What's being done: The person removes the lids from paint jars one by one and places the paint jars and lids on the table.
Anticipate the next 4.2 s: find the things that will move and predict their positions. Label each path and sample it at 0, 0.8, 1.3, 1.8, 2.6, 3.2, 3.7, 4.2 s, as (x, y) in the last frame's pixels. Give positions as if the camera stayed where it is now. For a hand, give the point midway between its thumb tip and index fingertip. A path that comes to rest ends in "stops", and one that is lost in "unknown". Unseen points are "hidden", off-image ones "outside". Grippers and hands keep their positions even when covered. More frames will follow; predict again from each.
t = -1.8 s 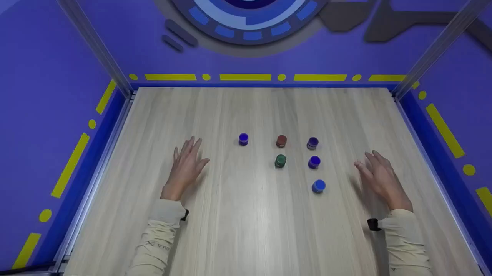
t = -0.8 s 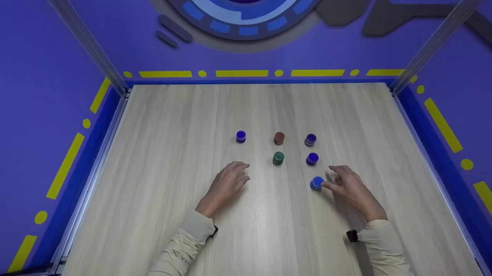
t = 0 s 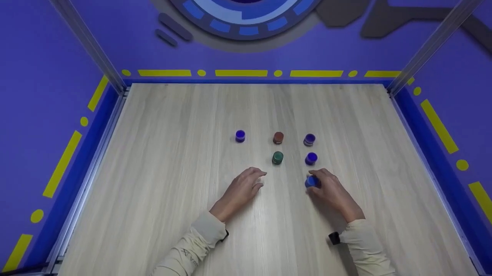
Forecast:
light blue paint jar: (311, 184) (270, 185) (256, 186) (247, 186) stops
light blue jar lid: (311, 181) (270, 182) (256, 183) (248, 183) stops
left hand: (266, 180) (258, 184) (252, 186) stops
right hand: (311, 183) (271, 186) (258, 186) (251, 185) (248, 186) (247, 186) (253, 178) (251, 183)

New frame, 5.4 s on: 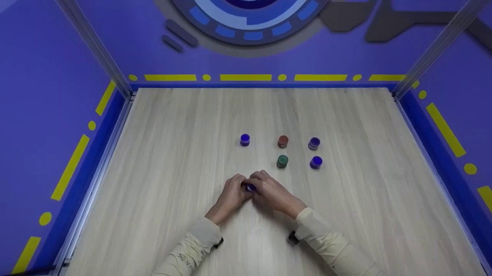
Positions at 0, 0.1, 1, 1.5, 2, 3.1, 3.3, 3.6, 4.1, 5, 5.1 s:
right hand: (251, 189) (252, 189) (255, 188) (255, 189) (253, 189) (254, 187) (254, 188) (253, 189) (254, 189) (259, 180) (257, 183)

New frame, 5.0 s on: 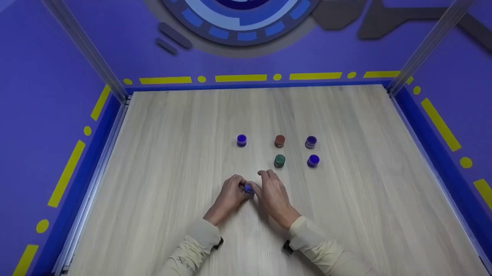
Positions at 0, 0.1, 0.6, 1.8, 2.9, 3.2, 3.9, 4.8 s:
right hand: (257, 180) (254, 183) (252, 189) (249, 188) (255, 184) (255, 186) (252, 190) (252, 189)

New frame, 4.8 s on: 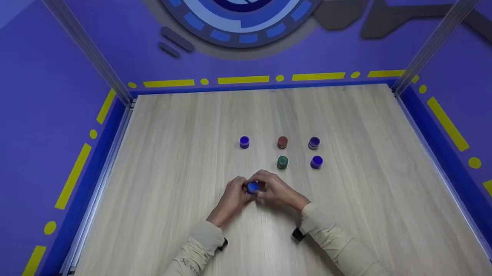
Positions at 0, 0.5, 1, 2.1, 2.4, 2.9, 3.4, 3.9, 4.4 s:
light blue paint jar: (251, 191) (250, 190) (233, 181) (206, 160) (200, 156) (196, 155) stops
light blue jar lid: (253, 186) (255, 184) (256, 184) (251, 186) (248, 184) (239, 175) (225, 157) (218, 149) (213, 150)
left hand: (255, 195) (255, 194) (237, 185) (210, 164) (204, 160) stops
right hand: (255, 191) (258, 188) (259, 188) (254, 189) (250, 187) (241, 179) (227, 161) (219, 152) (215, 152)

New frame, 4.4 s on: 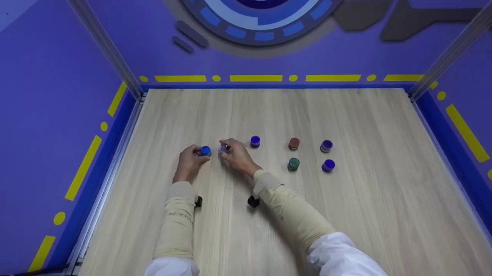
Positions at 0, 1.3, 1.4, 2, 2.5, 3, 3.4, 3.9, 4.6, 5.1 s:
violet paint jar: (255, 142) (255, 142) (255, 142) (255, 142) (255, 142) (255, 142) (255, 141) (253, 146) (250, 164) (247, 182)
left hand: (210, 158) (210, 157) (210, 158) (209, 158) (208, 158) (209, 158) (208, 157) (199, 160) (221, 173) (238, 186)
right hand: (225, 150) (220, 154) (220, 154) (244, 155) (267, 147) (261, 143) (257, 143) (255, 149) (251, 167) (249, 186)

